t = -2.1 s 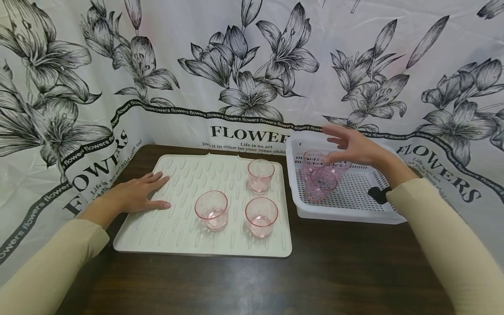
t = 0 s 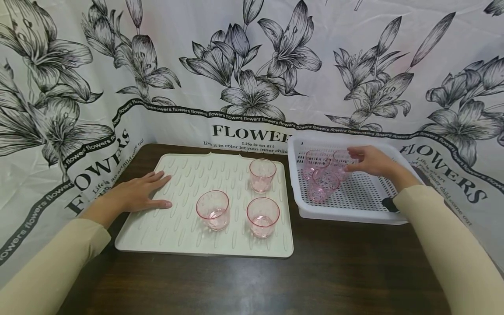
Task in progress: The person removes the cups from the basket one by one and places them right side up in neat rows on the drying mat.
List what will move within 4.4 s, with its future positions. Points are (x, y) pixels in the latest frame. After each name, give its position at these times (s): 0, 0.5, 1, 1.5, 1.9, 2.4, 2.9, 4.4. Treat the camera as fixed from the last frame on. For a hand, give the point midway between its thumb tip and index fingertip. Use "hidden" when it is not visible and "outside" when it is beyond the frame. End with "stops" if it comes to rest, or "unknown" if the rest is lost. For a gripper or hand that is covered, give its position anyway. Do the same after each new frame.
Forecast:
pink translucent cup: (343, 164) (344, 154) (341, 148) (325, 140) (301, 136) (266, 140) (241, 149) (223, 170)
right hand: (342, 159) (343, 149) (338, 141) (323, 134) (298, 130) (262, 132) (235, 141) (215, 166)

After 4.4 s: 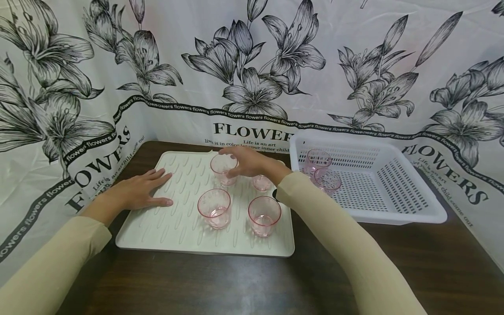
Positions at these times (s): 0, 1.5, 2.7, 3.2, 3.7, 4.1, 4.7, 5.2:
pink translucent cup: (327, 183) (327, 183) (327, 183) (325, 185) (326, 178) (324, 157) (296, 149) (272, 151)
right hand: (217, 165) (307, 152) (325, 176) (321, 181) (321, 176) (321, 154) (295, 140) (268, 143)

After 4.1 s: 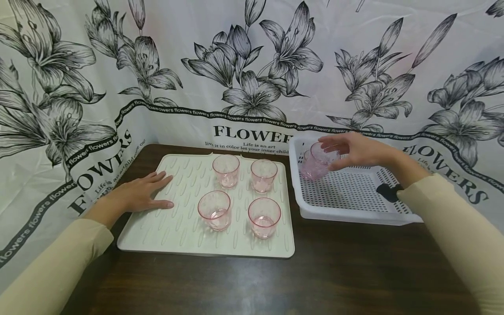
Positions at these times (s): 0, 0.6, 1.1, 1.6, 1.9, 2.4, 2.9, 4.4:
pink translucent cup: (322, 158) (295, 150) (271, 152) (243, 153) (219, 160) (190, 175) (178, 192) (178, 205)
right hand: (319, 155) (293, 141) (267, 144) (237, 146) (211, 153) (182, 169) (169, 185) (224, 147)

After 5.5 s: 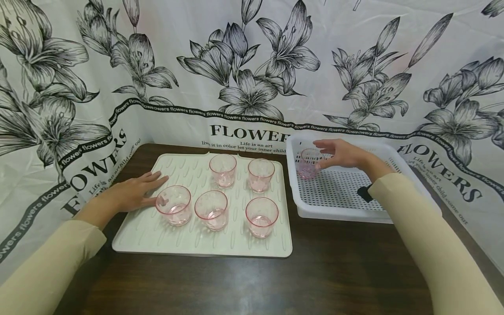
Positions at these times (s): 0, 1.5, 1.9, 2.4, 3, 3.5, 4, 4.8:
pink translucent cup: (309, 163) (308, 155) (306, 141) (276, 135) (226, 139) (198, 152) (185, 160) (180, 169)
right hand: (311, 154) (309, 149) (308, 133) (276, 124) (225, 129) (195, 143) (181, 153) (174, 166)

